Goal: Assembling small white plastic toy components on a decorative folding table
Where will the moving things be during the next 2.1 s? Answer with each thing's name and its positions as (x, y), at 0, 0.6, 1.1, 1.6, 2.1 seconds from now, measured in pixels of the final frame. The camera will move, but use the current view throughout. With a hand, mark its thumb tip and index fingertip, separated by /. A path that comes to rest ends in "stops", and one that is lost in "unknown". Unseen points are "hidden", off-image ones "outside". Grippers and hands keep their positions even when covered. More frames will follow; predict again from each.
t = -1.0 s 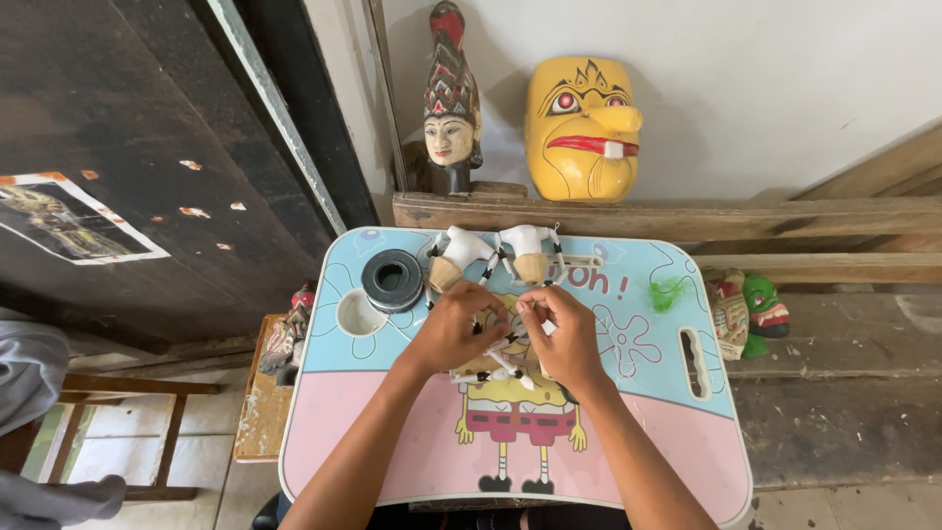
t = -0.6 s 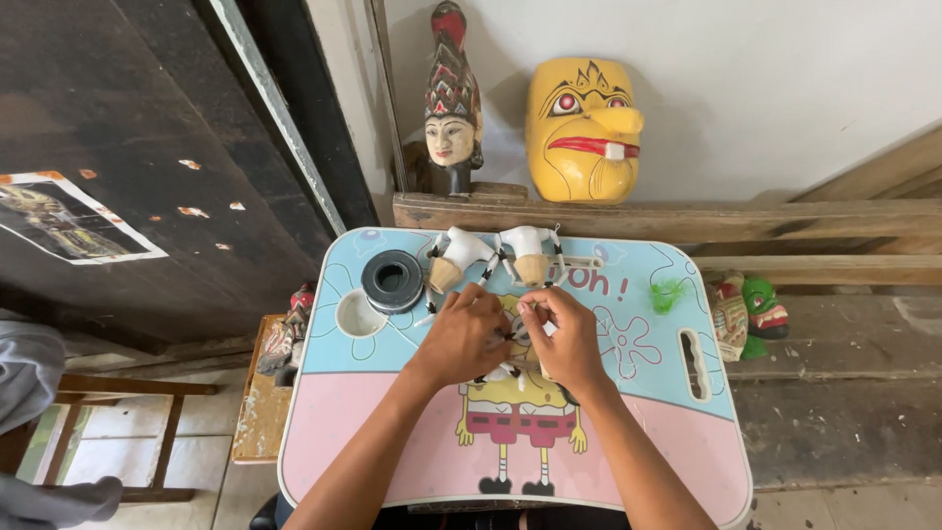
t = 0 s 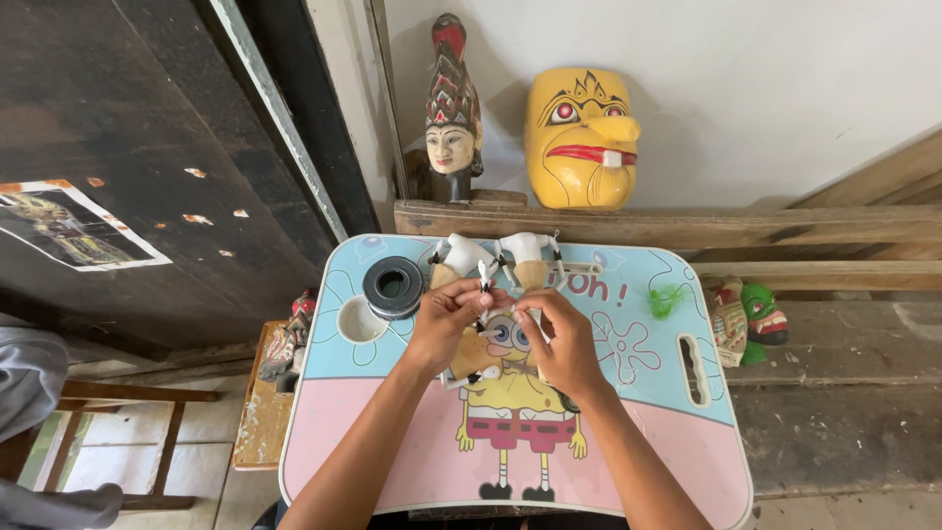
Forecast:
white puppet upper-arm piece: (539, 324) (496, 313) stops
white puppet forearm with black band: (484, 281) (472, 280) (469, 280) stops
left hand: (496, 295)/(498, 278) (474, 288)/(477, 275) (474, 287)/(482, 276) (481, 293)/(481, 279) (478, 292)/(463, 284)
right hand: (519, 308)/(514, 307) (506, 322)/(503, 324) (510, 320)/(507, 321) (507, 329)/(507, 329) (502, 331)/(505, 334)

